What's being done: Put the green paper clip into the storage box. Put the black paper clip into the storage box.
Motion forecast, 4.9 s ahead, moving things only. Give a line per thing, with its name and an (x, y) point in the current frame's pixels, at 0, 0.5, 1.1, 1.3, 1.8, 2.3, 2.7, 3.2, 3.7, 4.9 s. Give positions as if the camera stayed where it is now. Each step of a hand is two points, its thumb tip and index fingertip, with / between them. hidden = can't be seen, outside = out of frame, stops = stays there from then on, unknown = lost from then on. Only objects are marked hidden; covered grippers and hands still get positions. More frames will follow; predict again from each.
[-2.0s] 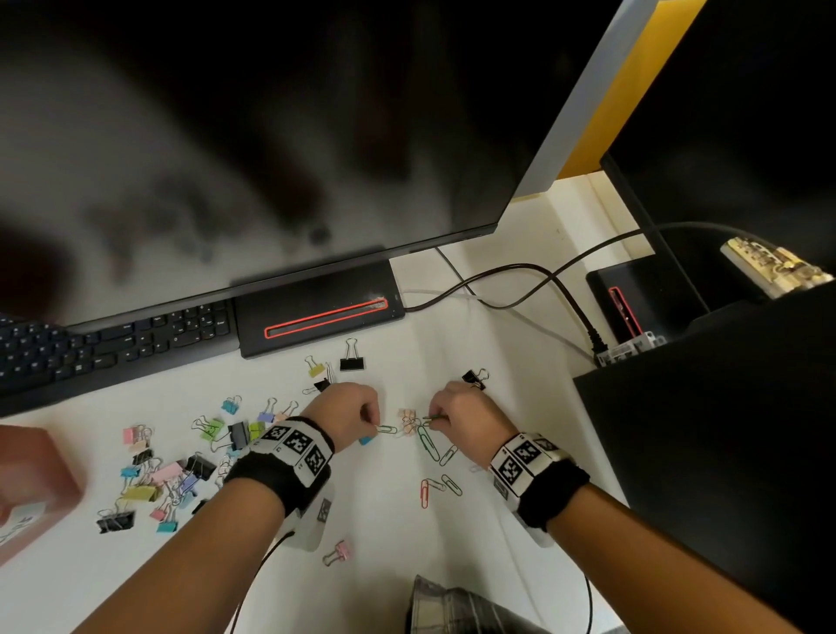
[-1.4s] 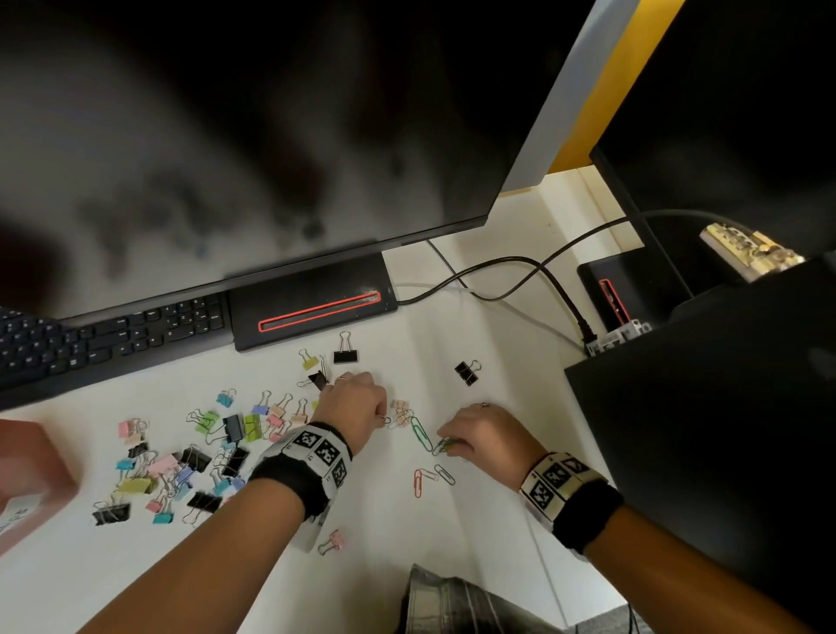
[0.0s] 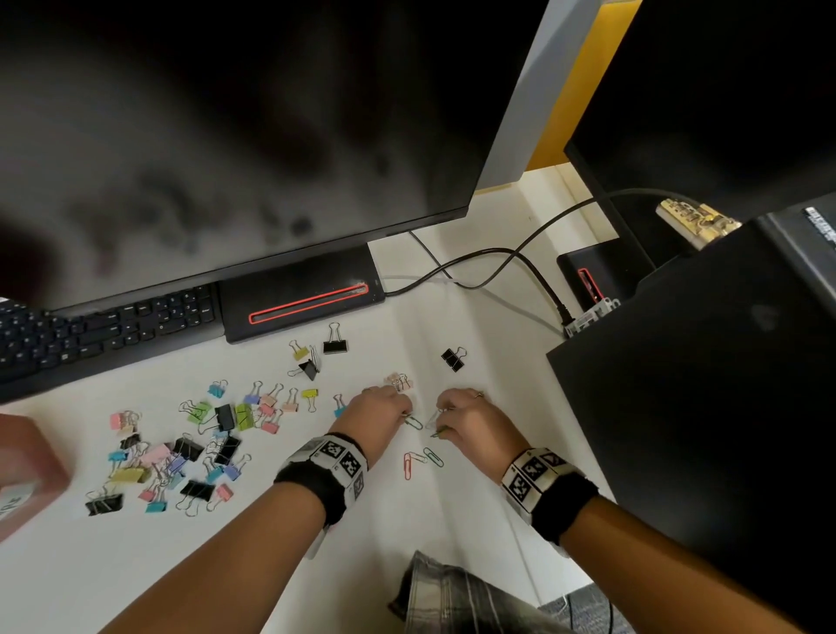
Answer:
green paper clip: (413, 421) (391, 421) (77, 458) outside hidden hidden hidden hidden hidden hidden
green paper clip: (440, 430) (410, 422) (221, 432) outside hidden hidden hidden hidden hidden hidden
left hand: (401, 411)/(407, 408) (374, 417)/(388, 412) (85, 472)/(82, 466) outside (22, 489)/(38, 460) (398, 482)/(432, 433) (413, 443)/(421, 432) (411, 429)/(409, 425) (398, 408)/(399, 407) (322, 453)/(324, 431)
right hand: (441, 433)/(440, 433) (407, 424)/(406, 422) (215, 441)/(209, 441) outside (114, 466)/(119, 455) (454, 452)/(457, 409) (468, 431)/(456, 423) (479, 449)/(477, 425) (474, 433)/(464, 438) (387, 420)/(360, 385)

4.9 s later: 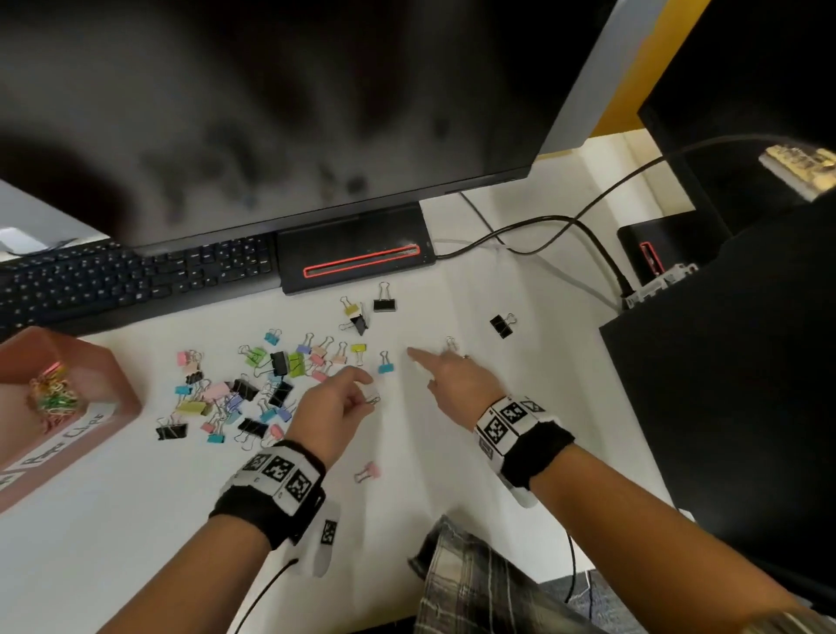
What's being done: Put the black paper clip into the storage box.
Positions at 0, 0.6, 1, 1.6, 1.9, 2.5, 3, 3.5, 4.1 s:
black binder clip: (171, 430) (171, 430) (171, 430) (171, 430) (171, 430) (171, 430) (175, 449) (140, 456) (140, 456)
left hand: (370, 403)/(373, 381) (259, 444)/(269, 416) (207, 448)/(206, 395) (213, 449)/(218, 403) (199, 461)/(202, 413) (183, 467)/(160, 400) (172, 480)/(172, 425) (101, 468)/(111, 448) outside
right hand: (434, 378)/(409, 343) (353, 379)/(328, 332) (306, 419)/(270, 391) (284, 403)/(242, 379) (305, 396)/(293, 367) (237, 402)/(193, 383) (246, 388)/(209, 361) (240, 400)/(207, 387) (40, 402)/(34, 379)

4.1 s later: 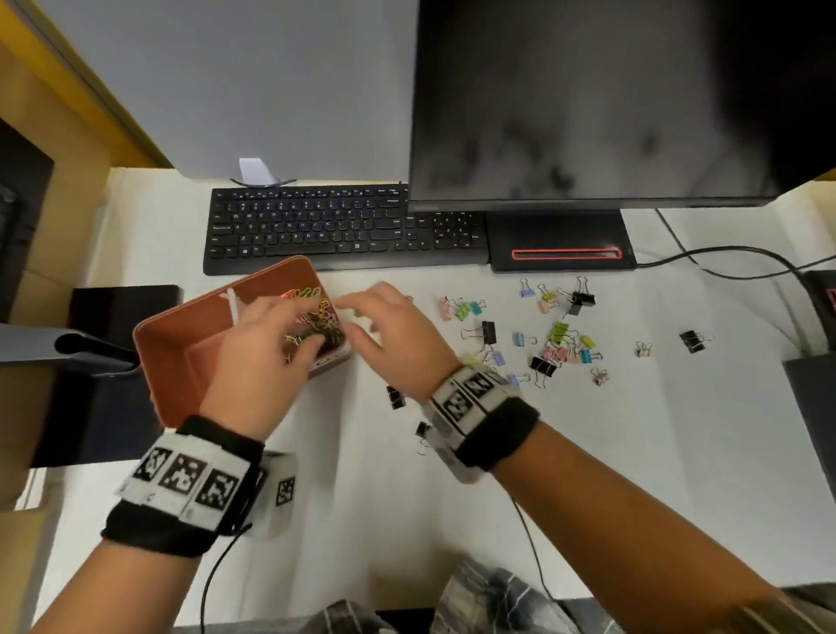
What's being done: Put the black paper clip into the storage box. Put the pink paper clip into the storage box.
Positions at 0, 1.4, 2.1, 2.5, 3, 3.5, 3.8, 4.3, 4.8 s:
black binder clip: (396, 397) (383, 394) (233, 395) stops
small black binder clip: hidden (496, 381) (208, 338) (227, 327) (227, 327) (227, 327) hidden hidden hidden
pink binder clip: (444, 309) (444, 309) (444, 309) (444, 309) (439, 335) (404, 333) (185, 349) hidden hidden
black and blue binder clips: hidden (427, 434) (427, 434) (427, 434) (427, 434) (427, 434) (427, 434) (427, 434) (415, 412)
left hand: (318, 338)/(319, 300) (400, 400)/(397, 385) (147, 327)/(160, 315) (413, 383)/(423, 334) (408, 357)/(425, 344) (374, 364)/(385, 344) (156, 360)/(162, 323) (374, 419)/(374, 374) (429, 425)/(429, 397)
right hand: (347, 327)/(336, 305) (487, 383)/(479, 380) (231, 361)/(217, 349) (450, 329)/(441, 284) (447, 333)/(439, 331) (414, 333)/(402, 328) (205, 344)/(175, 331) (437, 388)/(436, 337) (465, 397)/(456, 367)

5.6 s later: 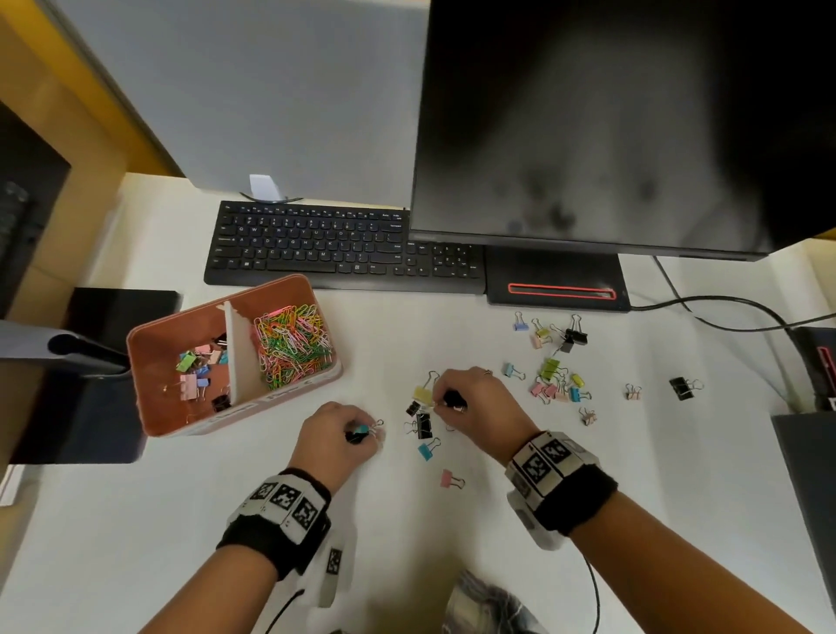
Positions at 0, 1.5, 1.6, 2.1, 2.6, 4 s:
bunch of black binder clips: (423, 425) (423, 425) (423, 425) (410, 418) (353, 433) (188, 360)
left hand: (374, 437)/(376, 428) (383, 452)/(383, 438) (398, 451)/(403, 416) (414, 434)/(418, 407) (365, 449)/(365, 418) (100, 344)/(156, 344)
right hand: (440, 405)/(439, 406) (472, 419)/(462, 401) (469, 425)/(454, 402) (452, 430)/(441, 421) (418, 448)/(390, 429) (176, 375)/(182, 333)

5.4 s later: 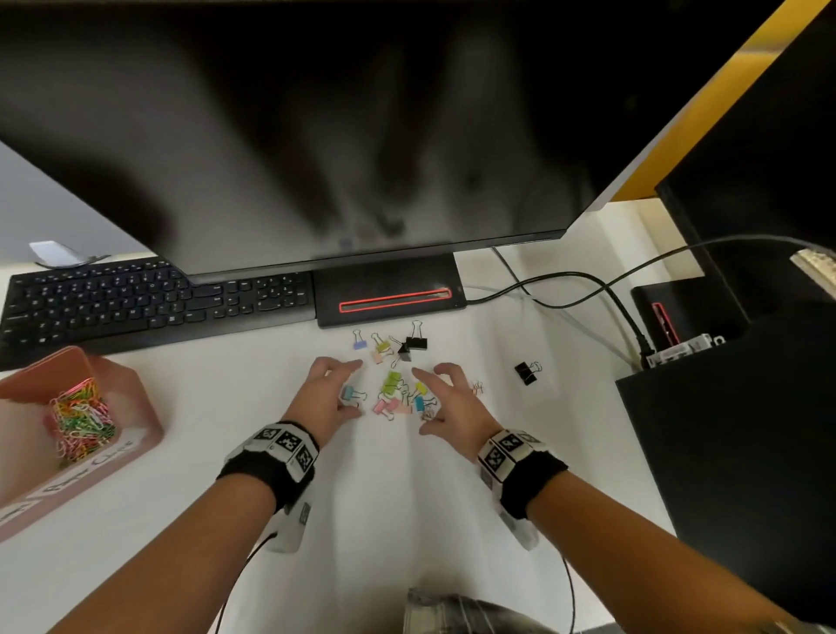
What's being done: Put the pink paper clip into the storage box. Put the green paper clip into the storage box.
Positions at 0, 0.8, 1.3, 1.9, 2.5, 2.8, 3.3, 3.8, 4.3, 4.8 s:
bunch of pink binder clips: (387, 407) (381, 401) (354, 415) outside hidden hidden hidden hidden hidden hidden
green binder clip: (391, 383) (391, 383) (391, 383) (391, 383) (391, 383) (393, 388) (398, 396) (403, 405) (412, 366) (361, 407)
left hand: (356, 410)/(360, 365) (384, 419)/(379, 390) (359, 414)/(350, 416) (27, 474)/outside outside (13, 569)/outside (69, 580)/(71, 561) (277, 458)/(279, 436) (378, 387)/(382, 366) (310, 423)/(300, 416)
right hand: (425, 429)/(415, 371) (411, 413)/(409, 404) (402, 424)/(402, 416) (92, 466)/(87, 454) (73, 427)/(74, 431) (314, 402)/(326, 354) (365, 403)/(357, 395) (397, 413)/(392, 399) (412, 376)/(399, 349) (358, 416)/(346, 411)

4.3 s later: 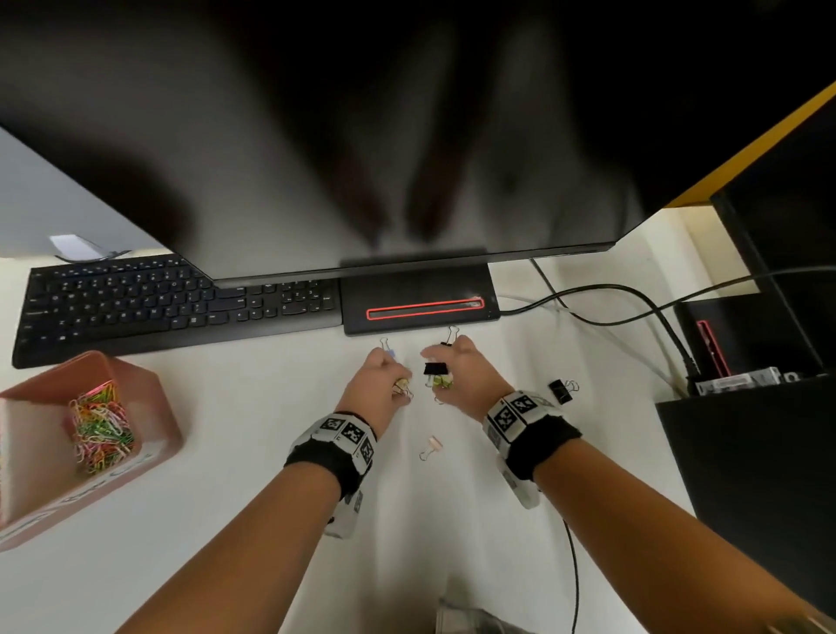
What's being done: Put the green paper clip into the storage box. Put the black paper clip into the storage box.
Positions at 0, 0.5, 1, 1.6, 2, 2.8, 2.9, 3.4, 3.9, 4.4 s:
green binder clip: (440, 380) (387, 423) outside hidden hidden hidden hidden hidden hidden hidden
black binder clip: (448, 342) (448, 342) (448, 342) (448, 342) (448, 342) (448, 342) (449, 347) (444, 366) (347, 426) outside
black binder clip: (560, 391) (560, 391) (560, 391) (560, 391) (560, 391) (560, 391) (560, 391) (554, 386) (483, 406) outside
left hand: (404, 401)/(409, 378) (335, 439)/(325, 433) outside (205, 435)/(209, 399) (382, 389)/(392, 349) (431, 376)/(440, 361) (446, 370)/(460, 340) (444, 376)/(450, 364) (357, 444)/(361, 427) outside
right hand: (441, 391)/(427, 361) (385, 433)/(371, 427) outside (317, 452)/(306, 426) (438, 453)/(431, 450) (514, 422)/(502, 406) (530, 417)/(514, 392) (558, 403)/(552, 372) (483, 416)/(475, 409) outside

